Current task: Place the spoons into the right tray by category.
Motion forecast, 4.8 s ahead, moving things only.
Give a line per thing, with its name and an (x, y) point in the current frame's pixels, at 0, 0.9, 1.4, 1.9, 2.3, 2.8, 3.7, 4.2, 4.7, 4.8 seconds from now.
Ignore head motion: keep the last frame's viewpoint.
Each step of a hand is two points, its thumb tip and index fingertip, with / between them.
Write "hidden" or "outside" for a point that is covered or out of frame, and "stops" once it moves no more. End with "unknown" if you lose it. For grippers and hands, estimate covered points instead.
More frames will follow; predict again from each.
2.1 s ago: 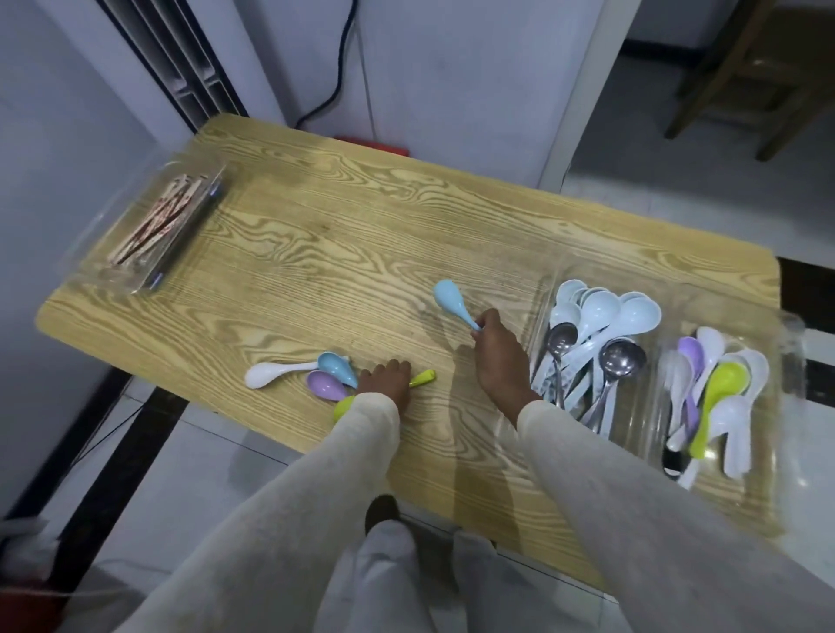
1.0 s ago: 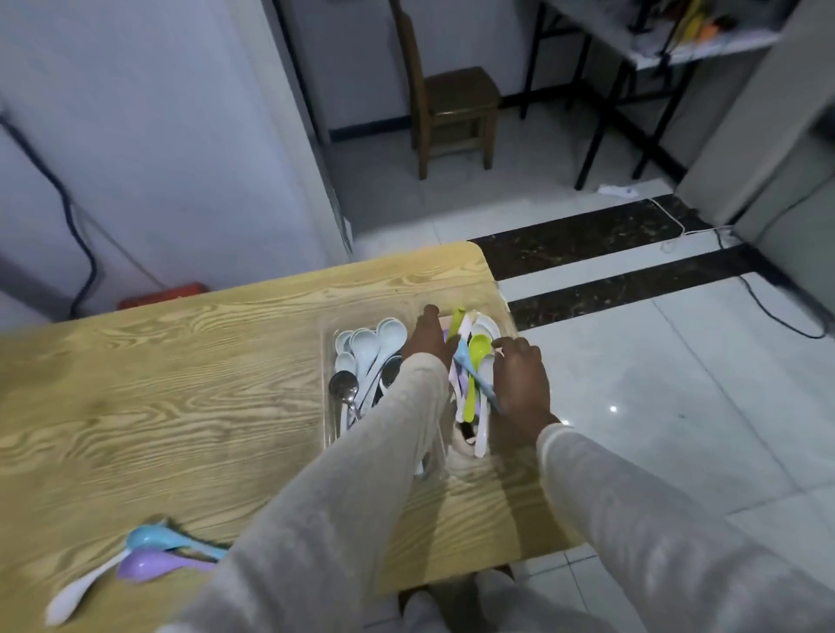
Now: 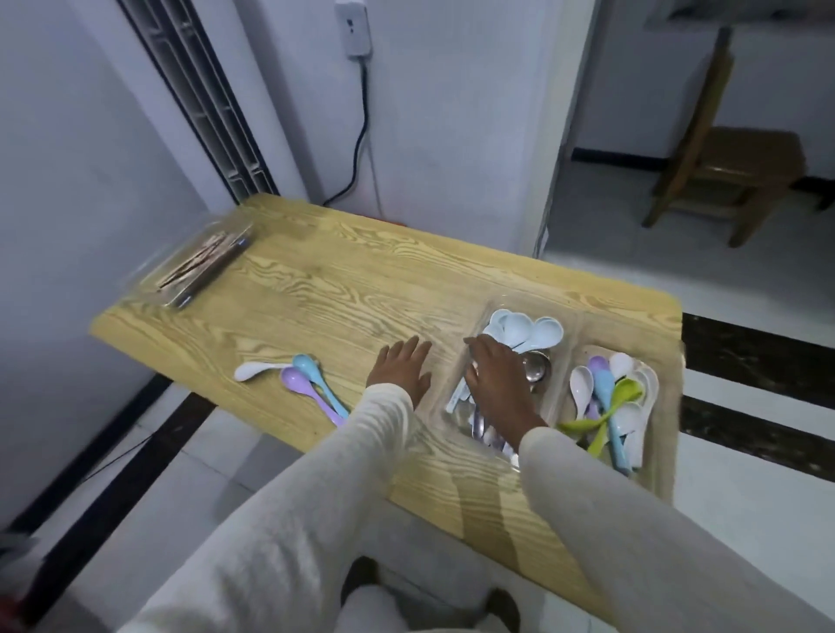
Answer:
teal plastic spoon: (317, 380) (317, 380) (350, 357) (371, 347) (448, 327) (603, 387) (602, 375) stops
purple plastic spoon: (309, 393) (309, 393) (311, 391) (350, 373) (406, 323) (554, 340) (637, 399) stops
left hand: (427, 368)/(426, 334) (291, 398)/(295, 385) (332, 397)/(306, 385) (320, 390)/(326, 387) (377, 337)/(379, 330) (526, 348)/(524, 344) (458, 340)/(457, 309) (278, 344)/(278, 319) (226, 346)/(231, 324) (233, 338)/(237, 316)
right hand: (471, 366)/(466, 348) (324, 393)/(333, 390) (370, 372)/(368, 365) (393, 359)/(391, 355) (467, 350)/(465, 347) (619, 405)/(620, 408) (511, 342)/(505, 330) (325, 341)/(325, 324) (292, 399)/(287, 383) (296, 391)/(294, 382)

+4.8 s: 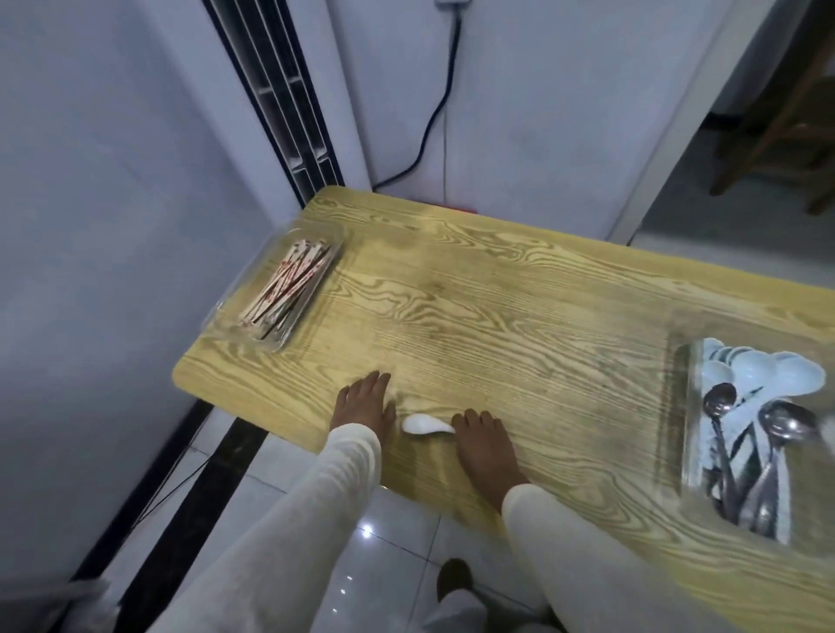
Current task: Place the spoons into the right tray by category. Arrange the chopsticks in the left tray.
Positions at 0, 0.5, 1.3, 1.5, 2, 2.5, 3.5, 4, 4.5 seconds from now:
white plastic spoon: (437, 426) (651, 378) outside outside hidden hidden hidden hidden hidden
left hand: (390, 398)/(384, 365) (541, 362)/(539, 325) (641, 365)/(634, 319) (569, 342)/(562, 296) (316, 306)/(313, 262) (254, 309)/(255, 282) (265, 268)/(277, 246) (252, 263)/(268, 248) (261, 277)/(273, 269)
right hand: (467, 455)/(463, 443) (667, 405)/(663, 398) (768, 395)/(757, 362) (658, 347)/(645, 312) (400, 304)/(395, 272) (325, 307)/(324, 282) (294, 275)/(297, 260) (295, 278)/(300, 265) (292, 297)/(299, 279)

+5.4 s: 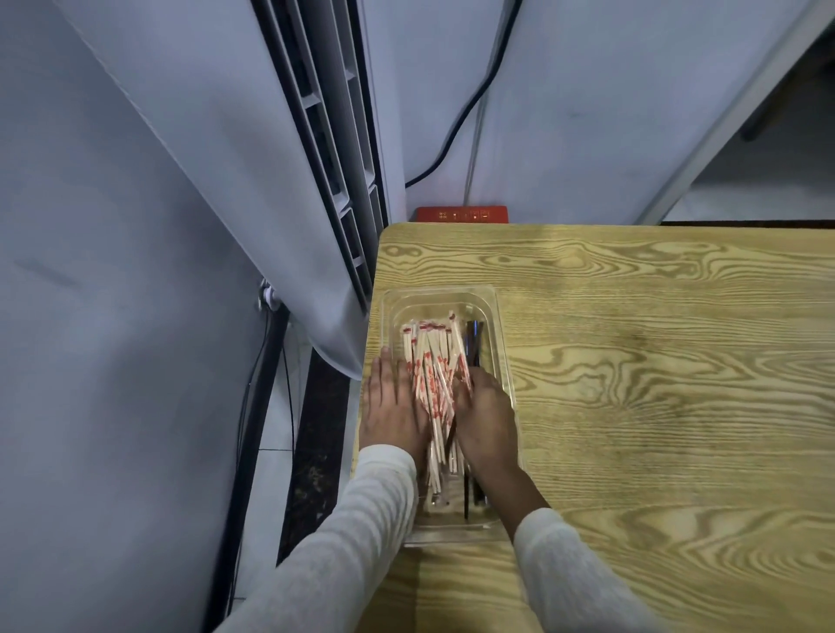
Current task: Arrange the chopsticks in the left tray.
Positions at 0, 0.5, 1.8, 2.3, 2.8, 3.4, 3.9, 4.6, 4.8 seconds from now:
wrapped disposable chopsticks: (461, 362) (598, 378) (582, 416) stops
brown wooden chopstick: hidden hidden hidden hidden hidden (449, 391) (546, 398) (547, 435) (547, 435)
left hand: (415, 408)/(403, 381) (410, 385)/(388, 341) (395, 392)/(386, 350) (400, 386)/(378, 348) (404, 395)/(383, 355) stops
right hand: (460, 378)/(462, 375) (594, 395)/(599, 389) (450, 386)/(447, 358) (458, 385)/(453, 352) (449, 388)/(454, 366) (477, 390)/(477, 366) (557, 363)/(566, 348) (467, 380)/(460, 367) (478, 387)/(474, 376)

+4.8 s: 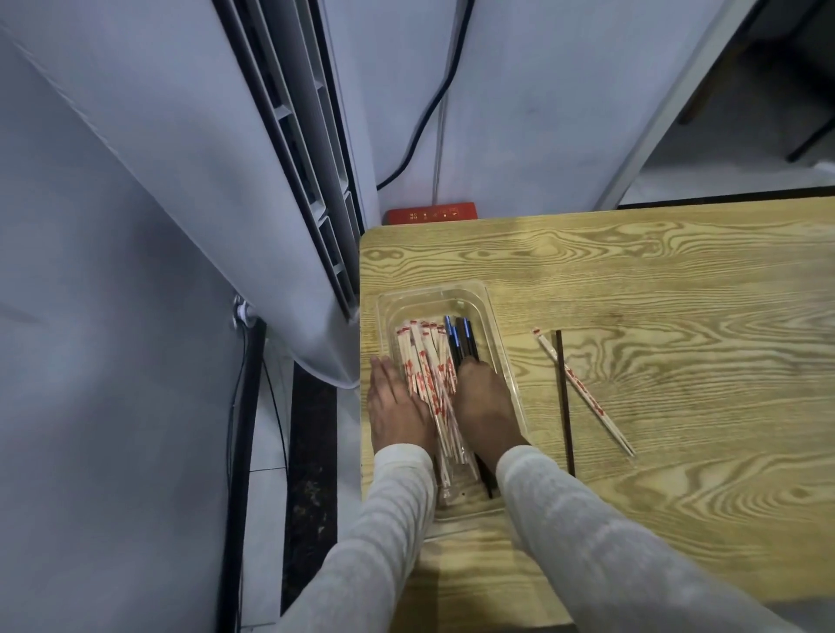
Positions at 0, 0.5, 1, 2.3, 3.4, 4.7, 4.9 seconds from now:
brown wooden chopstick: (565, 405) (565, 405) (565, 405) (565, 405) (565, 405) (566, 380) (572, 370)
black chopstick with blue tip: (461, 378) (450, 357) (556, 399) (502, 391) (502, 391) (585, 392) (595, 384)
black chopstick with blue tip: hidden hidden hidden (479, 384) (563, 391) (554, 385) (568, 373)
left hand: (407, 391)/(381, 359) (406, 394)/(381, 366) (407, 390)/(379, 353) (416, 407)/(394, 378) (406, 396)/(379, 356) stops
right hand: (475, 379)/(470, 369) (456, 359)/(460, 355) (553, 395)/(562, 392) (471, 396)/(468, 397) (561, 400)/(573, 387) (543, 413)/(526, 392) (555, 408)/(546, 391)

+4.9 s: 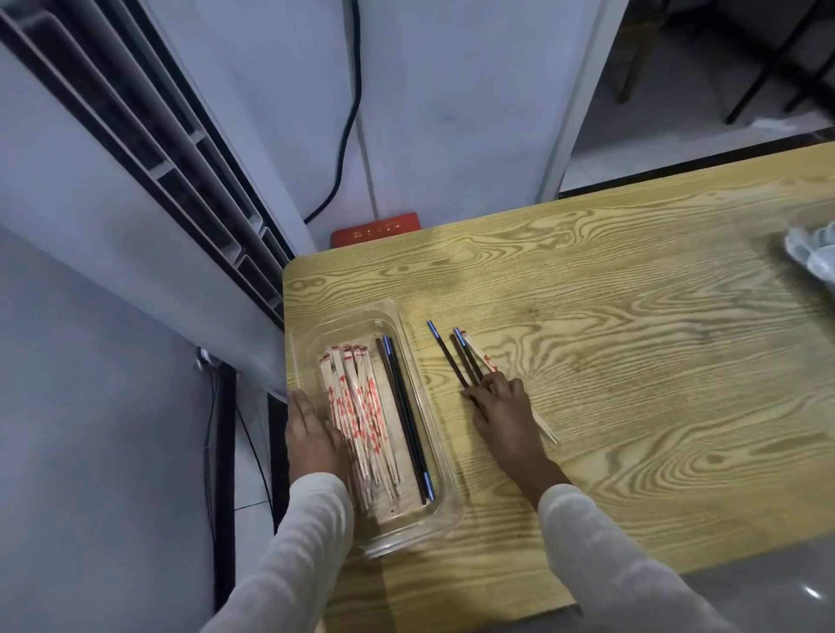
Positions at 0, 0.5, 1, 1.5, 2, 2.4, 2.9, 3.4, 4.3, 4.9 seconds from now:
brown wooden chopstick: (474, 375) (492, 412) stops
black chopstick with blue tip: (468, 392) (403, 397) stops
black chopstick with blue tip: (483, 375) (488, 402) stops
brown wooden chopstick: hidden hidden (382, 381) (394, 362) (489, 391) (482, 386) stops
pair of black chopsticks with blue tips: (410, 419) (410, 419) (410, 419) (410, 419) (410, 419) (410, 419) (389, 421) (492, 386) (493, 395) (493, 395)
left hand: (325, 424)/(296, 389) (326, 422)/(296, 391) (321, 420)/(291, 389) (320, 421)/(293, 390) (325, 422)/(297, 391) (325, 422)/(297, 390) (333, 431)/(315, 407) (324, 412)/(296, 379) (320, 412)/(293, 377) (317, 416)/(300, 381)
right hand: (477, 410)/(467, 395) (430, 377)/(415, 360) (394, 406)/(387, 389) (385, 364)/(388, 341) (474, 389)/(486, 369) (380, 398)/(371, 377) (388, 409)/(388, 391) (484, 377)/(482, 362) (407, 381)/(397, 362) (394, 396)/(372, 372)

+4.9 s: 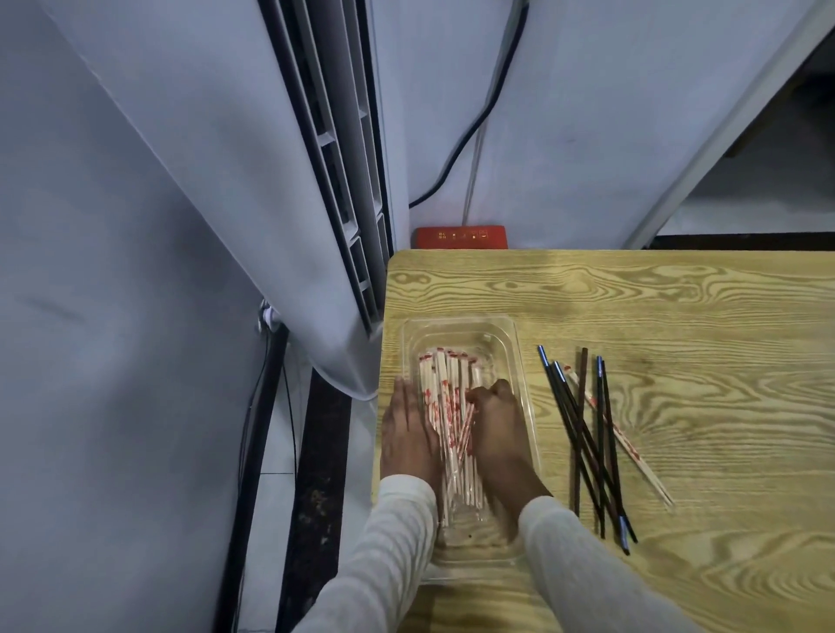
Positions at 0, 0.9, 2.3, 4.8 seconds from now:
wrapped disposable chopsticks: hidden hidden (518, 387) (621, 438)
left hand: (419, 420)/(405, 380) (422, 421)/(413, 397) (420, 419)/(398, 378) unknown
right hand: (493, 417)/(472, 387) (447, 399)/(458, 391) (515, 356)/(520, 355) (434, 388)/(442, 391)

